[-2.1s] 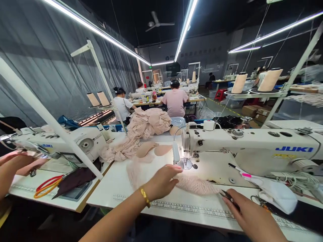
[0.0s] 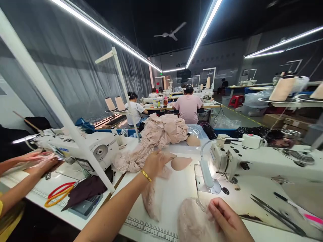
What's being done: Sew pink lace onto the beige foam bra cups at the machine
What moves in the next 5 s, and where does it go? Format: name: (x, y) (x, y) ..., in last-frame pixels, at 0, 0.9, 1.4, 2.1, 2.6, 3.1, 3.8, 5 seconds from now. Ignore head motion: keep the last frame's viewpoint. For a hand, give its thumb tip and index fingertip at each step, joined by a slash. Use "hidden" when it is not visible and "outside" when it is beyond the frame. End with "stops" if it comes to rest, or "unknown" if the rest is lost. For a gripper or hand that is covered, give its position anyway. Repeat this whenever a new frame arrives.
pink lace cup piece: hidden (200, 212) (191, 185) (190, 184) (190, 185) (191, 179) (192, 177) (208, 221)
left hand: (166, 159)/(169, 160) (190, 198)/(187, 196) (199, 198)/(196, 200) (207, 200)/(203, 200) (208, 202)/(205, 202) (208, 194)/(205, 195) (208, 189)/(204, 190) (183, 188)/(198, 199)

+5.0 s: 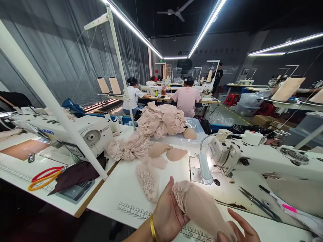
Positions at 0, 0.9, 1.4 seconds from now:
pink lace cup piece: (201, 208) (205, 211) (220, 219)
left hand: (179, 178)/(192, 188) (197, 190)/(204, 194) outside/(194, 235)

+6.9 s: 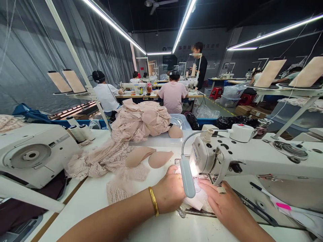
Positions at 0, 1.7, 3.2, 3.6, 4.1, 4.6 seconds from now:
pink lace cup piece: (197, 194) (187, 176) (174, 175) stops
pink lace cup piece: (123, 184) (123, 184) (126, 217) outside outside outside
right hand: (213, 193)/(199, 183) (208, 197)/(199, 199) outside outside outside outside

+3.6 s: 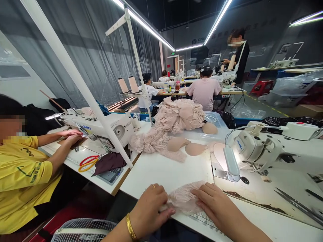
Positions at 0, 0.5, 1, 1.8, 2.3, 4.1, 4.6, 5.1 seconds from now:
pink lace cup piece: (186, 198) (194, 197) (189, 202) (199, 163) (199, 166) (217, 196) (207, 173) (206, 176)
left hand: (174, 215)/(167, 210) (184, 189)/(181, 190) (193, 182)/(183, 177) (195, 149)/(194, 149) (192, 157)/(192, 159) (223, 216)/(218, 184) (195, 175)/(196, 172) (213, 182)/(211, 181)
right hand: (198, 199)/(190, 197) (206, 193)/(210, 203) (208, 204)/(212, 207) (222, 175)/(218, 182) (213, 170)/(216, 175) (230, 195)/(226, 191) unknown

